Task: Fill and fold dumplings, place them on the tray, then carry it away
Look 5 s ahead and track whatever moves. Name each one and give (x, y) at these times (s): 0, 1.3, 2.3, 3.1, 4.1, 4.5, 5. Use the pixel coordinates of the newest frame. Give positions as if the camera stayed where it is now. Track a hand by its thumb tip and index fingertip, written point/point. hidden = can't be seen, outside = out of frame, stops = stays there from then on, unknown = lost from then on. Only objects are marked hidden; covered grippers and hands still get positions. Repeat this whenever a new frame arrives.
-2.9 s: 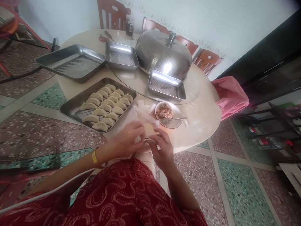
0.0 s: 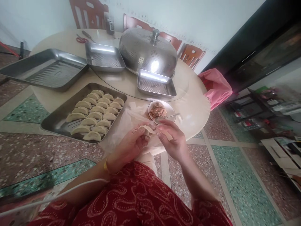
crescent-shaped dumpling: (147, 130) (161, 138) (159, 137) (159, 139) (160, 139) (162, 139) (164, 139)
left hand: (146, 129)/(150, 125) (166, 140)/(164, 132) (167, 142)/(164, 132) (165, 144)/(161, 134) (165, 139)/(160, 136) (162, 138)/(161, 138) (166, 139)/(164, 138)
right hand: (158, 133)/(155, 128) (171, 141)/(168, 136) (169, 144)/(168, 137) (171, 143)/(170, 138) (168, 139)/(162, 139) (173, 141)/(172, 137) (172, 139)/(170, 140)

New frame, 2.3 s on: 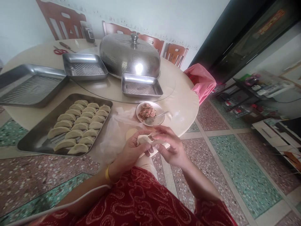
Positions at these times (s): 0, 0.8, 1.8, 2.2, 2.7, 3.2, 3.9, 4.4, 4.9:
crescent-shaped dumpling: (145, 139) (145, 141) (147, 140) (150, 140) (152, 140) (152, 140) (156, 142) (157, 143) (164, 154)
left hand: (152, 143)/(150, 133) (151, 146)/(148, 136) (152, 140)/(147, 138) (150, 139)/(149, 139) (154, 140)/(153, 139) (155, 140)/(152, 139) (159, 140)/(156, 141) (159, 142)/(157, 142) (162, 155)/(165, 156)
right hand: (156, 145)/(152, 138) (157, 143)/(154, 139) (154, 140)/(148, 141) (160, 141)/(157, 137) (160, 138)/(158, 140) (160, 140)/(154, 139) (161, 145)/(160, 137) (162, 146)/(161, 143) (175, 136)/(157, 128)

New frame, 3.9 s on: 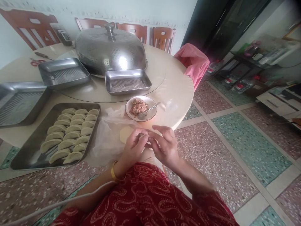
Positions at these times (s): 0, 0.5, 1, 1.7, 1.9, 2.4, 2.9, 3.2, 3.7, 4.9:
crescent-shaped dumpling: (145, 137) (148, 138) (158, 148) (165, 148) (166, 147) (165, 146) (169, 148) (167, 149) (168, 149) (171, 150)
left hand: (148, 135)/(147, 136) (149, 137)/(148, 137) (155, 149)/(158, 149) (165, 150)/(165, 151) (167, 149)/(166, 151) (167, 150)/(171, 143) (166, 148)/(172, 149) (169, 150)/(167, 153) (171, 150)/(168, 152) (172, 149)/(173, 148)
right hand: (152, 139)/(148, 132) (154, 140)/(151, 138) (167, 127)/(148, 123) (171, 129)/(156, 124) (171, 129)/(159, 126) (171, 131)/(161, 125) (177, 128)/(161, 123) (172, 129)/(158, 125) (175, 128)/(161, 126) (178, 130)/(162, 126)

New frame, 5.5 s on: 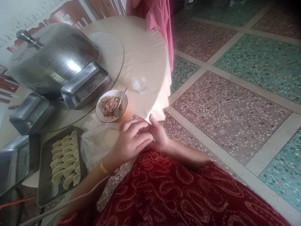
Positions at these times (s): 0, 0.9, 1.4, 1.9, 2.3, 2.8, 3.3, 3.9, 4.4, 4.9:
left hand: (151, 138)/(151, 138) (148, 140)/(148, 137) (143, 139)/(144, 136) (142, 141)/(143, 138) (143, 141)/(144, 141) (145, 142)/(144, 137) (142, 141)/(142, 140) (142, 141)/(144, 139) (143, 143)/(142, 144) (144, 143)/(144, 148)
right hand: (149, 111)/(131, 118) (154, 115)/(138, 117) (158, 115)/(141, 115) (157, 117)/(141, 115) (156, 117)/(141, 115) (158, 115)/(144, 114) (160, 115)/(144, 112) (158, 118)/(143, 115) (160, 117)/(144, 114) (161, 116)/(145, 113)

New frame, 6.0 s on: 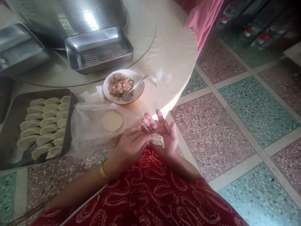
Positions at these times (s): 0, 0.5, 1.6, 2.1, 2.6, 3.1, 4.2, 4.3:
crescent-shaped dumpling: (157, 140) (157, 140) (160, 144) (160, 141) (160, 139) (149, 136) (16, 157) (24, 155)
left hand: (148, 139)/(152, 140) (149, 141)/(153, 141) (157, 143)/(154, 145) (156, 144)/(157, 145) (151, 139)/(152, 136) (141, 140)/(138, 141) (10, 162)/(21, 151) (19, 158)/(30, 150)
right hand: (174, 119)/(158, 111) (171, 119)/(154, 113) (162, 118)/(143, 119) (161, 118)/(143, 119) (170, 115)/(154, 114) (167, 114)/(149, 107) (81, 112)/(69, 112) (90, 109)/(79, 109)

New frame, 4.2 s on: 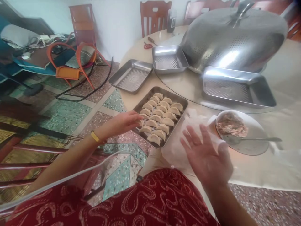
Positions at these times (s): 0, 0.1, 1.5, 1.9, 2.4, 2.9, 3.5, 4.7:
crescent-shaped dumpling: (141, 122) (140, 123) (136, 123) (137, 121) (124, 112) (136, 42) hidden hidden
metal tray of dumplings: (158, 117) (158, 117) (158, 117) (157, 114) (145, 101) (190, 9) hidden hidden
left hand: (139, 124)/(143, 120) (139, 123)/(143, 121) (137, 131)/(143, 136) (143, 130)/(145, 137) (133, 122)/(133, 126) (177, 70)/(180, 71) unknown
right hand: (226, 140)/(202, 126) (232, 142)/(206, 127) outside/(276, 155) outside unknown

